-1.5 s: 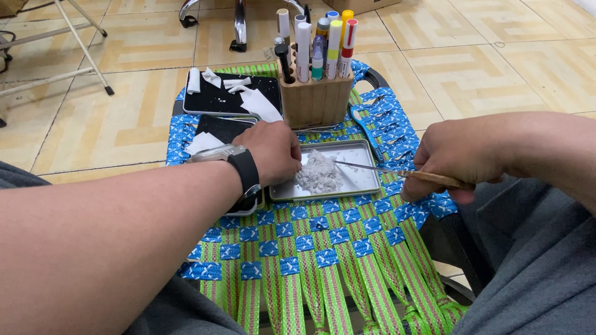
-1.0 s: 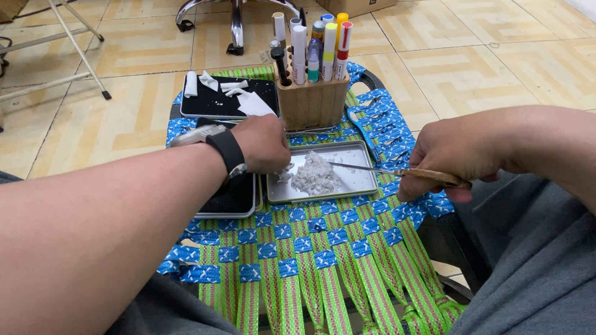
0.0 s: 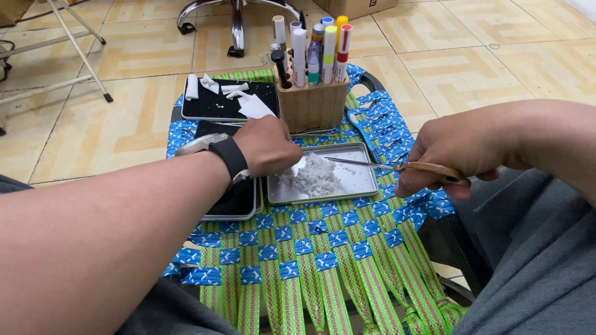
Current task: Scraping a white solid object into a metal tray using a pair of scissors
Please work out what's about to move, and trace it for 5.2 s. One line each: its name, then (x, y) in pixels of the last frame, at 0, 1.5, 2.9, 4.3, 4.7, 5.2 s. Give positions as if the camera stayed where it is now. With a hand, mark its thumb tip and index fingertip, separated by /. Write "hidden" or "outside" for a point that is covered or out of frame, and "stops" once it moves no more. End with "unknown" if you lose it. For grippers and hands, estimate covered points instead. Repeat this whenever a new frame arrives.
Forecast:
gold-handled scissors: (395, 167) (402, 172) (358, 192) (369, 179) (364, 183) (347, 190)
clump of white shreds: (312, 176) (312, 176) (308, 166) (325, 167) (322, 168) (315, 167)
left hand: (286, 152)/(278, 159) (290, 181)/(291, 175) (306, 162)/(301, 166) (313, 180)/(319, 153) (313, 171)/(314, 177) (315, 156)/(316, 161)
right hand: (399, 194)/(429, 192) (407, 196)/(449, 190) (341, 180)/(375, 230) (357, 155)/(379, 215) (354, 161)/(374, 224) (336, 157)/(351, 228)

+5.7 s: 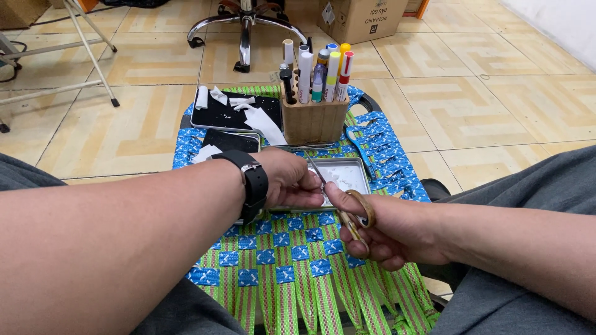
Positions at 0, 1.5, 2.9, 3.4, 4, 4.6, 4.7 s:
left hand: (317, 184)/(321, 182) (304, 186)/(299, 183) (320, 184)/(320, 179) (323, 191)/(325, 184) (322, 188)/(325, 187) stops
right hand: (328, 181)/(348, 235) (329, 177)/(355, 231) (333, 172)/(345, 240) (331, 180)/(348, 243) (328, 185)/(351, 246) (327, 193)/(360, 242) (325, 197)/(361, 245)

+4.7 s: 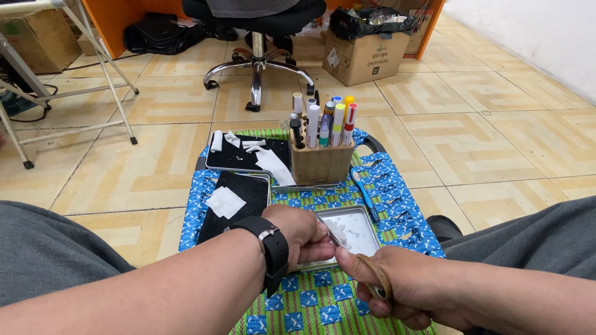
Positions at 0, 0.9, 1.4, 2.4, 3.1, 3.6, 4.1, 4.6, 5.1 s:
gold-handled scissors: (351, 260) (376, 253) (382, 252) (346, 256) (349, 262) (349, 259) (346, 260) (348, 257) (346, 248)
clump of white shreds: (330, 235) (340, 245) (338, 236) (327, 236) (327, 240) (329, 243) (327, 247) (330, 249) (324, 232)
left hand: (329, 229)/(329, 230) (342, 236)/(323, 232) (333, 230)/(325, 227) (330, 229)/(329, 227) (327, 234)/(327, 228) (330, 239)/(331, 235) (325, 242)/(325, 239) (329, 242)/(328, 237) (325, 227)/(321, 222)
right hand: (332, 244)/(368, 294) (367, 221)/(395, 290) (369, 216)/(395, 289) (335, 229)/(356, 292) (328, 237)/(365, 292) (331, 234)/(363, 292) (332, 250)/(364, 294) (332, 247)/(359, 285) (337, 223)/(353, 286)

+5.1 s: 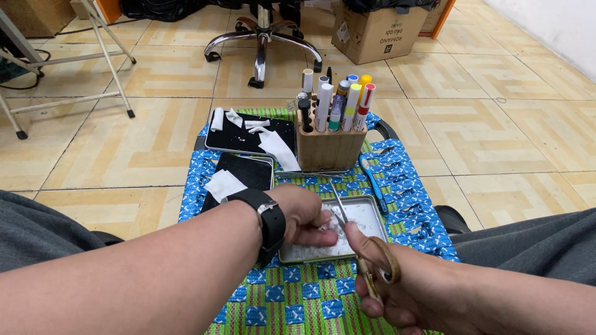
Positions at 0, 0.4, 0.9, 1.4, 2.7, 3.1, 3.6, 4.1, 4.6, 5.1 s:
gold-handled scissors: (355, 246) (352, 249) (352, 250) (352, 249) (354, 251) (354, 253) (358, 245) (370, 247) (379, 251) (361, 250)
clump of white shreds: (329, 223) (330, 223) (332, 231) (331, 233) (326, 232) (322, 234) (323, 226) (325, 234) (341, 231) (321, 221)
left hand: (330, 218)/(326, 213) (329, 214)/(321, 207) (332, 221)/(325, 219) (332, 228)/(334, 219) (329, 225)/(332, 221) (325, 224)/(330, 223) (320, 216)/(317, 210) (307, 227)/(313, 223) (336, 235)/(320, 224) (320, 209)/(320, 224)
right hand: (346, 218)/(360, 286) (344, 221)/(352, 285) (342, 229)/(361, 293) (343, 226)/(361, 290) (337, 231)/(369, 287) (339, 233)/(366, 292) (344, 223)/(371, 280) (358, 221)/(389, 289) (361, 223)/(393, 293) (351, 224)/(375, 301)

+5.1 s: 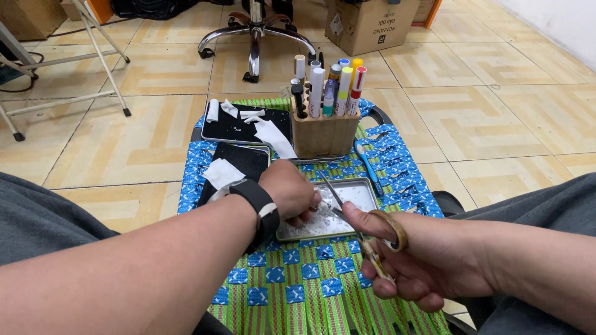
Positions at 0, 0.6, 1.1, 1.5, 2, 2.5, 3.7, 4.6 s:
clump of white shreds: (318, 205) (320, 215) (322, 216) (321, 218) (322, 215) stops
left hand: (316, 194)/(317, 208) (327, 208)/(319, 215) (322, 207)/(323, 213) (323, 210)/(321, 217) (326, 207)/(322, 215) (329, 205)/(326, 215) (324, 212)/(329, 206) (319, 203)/(326, 207)
right hand: (346, 202)/(371, 276) (335, 215)/(361, 271) (337, 205)/(357, 269) (331, 228)/(371, 271) (331, 224)/(369, 269) (336, 207)/(364, 270) (338, 200)/(358, 272) (338, 198)/(359, 267)

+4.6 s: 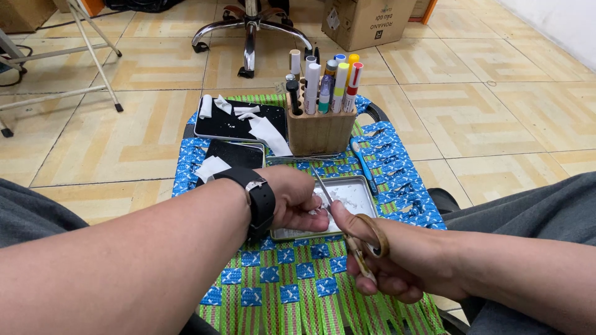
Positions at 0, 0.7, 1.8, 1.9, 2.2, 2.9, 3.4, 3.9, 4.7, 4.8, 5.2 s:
gold-handled scissors: (343, 224) (345, 233) (350, 229) (350, 225) (353, 223) (363, 206) (363, 206) (360, 214) (343, 221) (343, 220) (340, 216)
clump of white shreds: (319, 209) (317, 213) (302, 226) (302, 226) (302, 226) (302, 226) (302, 226) (302, 226) hidden hidden hidden
left hand: (315, 201)/(322, 205) (318, 204)/(322, 207) (294, 200)/(305, 189) (295, 193)/(306, 190) (300, 192)/(317, 200) (321, 208)/(319, 224) (324, 203)/(329, 185) (325, 197)/(329, 199) stops
right hand: (334, 197)/(355, 267) (325, 215)/(362, 271) (332, 210)/(366, 266) (335, 204)/(365, 264) (338, 200)/(369, 264) (364, 175)/(375, 239) (365, 174)/(376, 239) (356, 185)/(377, 252) (338, 194)/(345, 273) (337, 193)/(346, 275) (339, 188)/(341, 267)

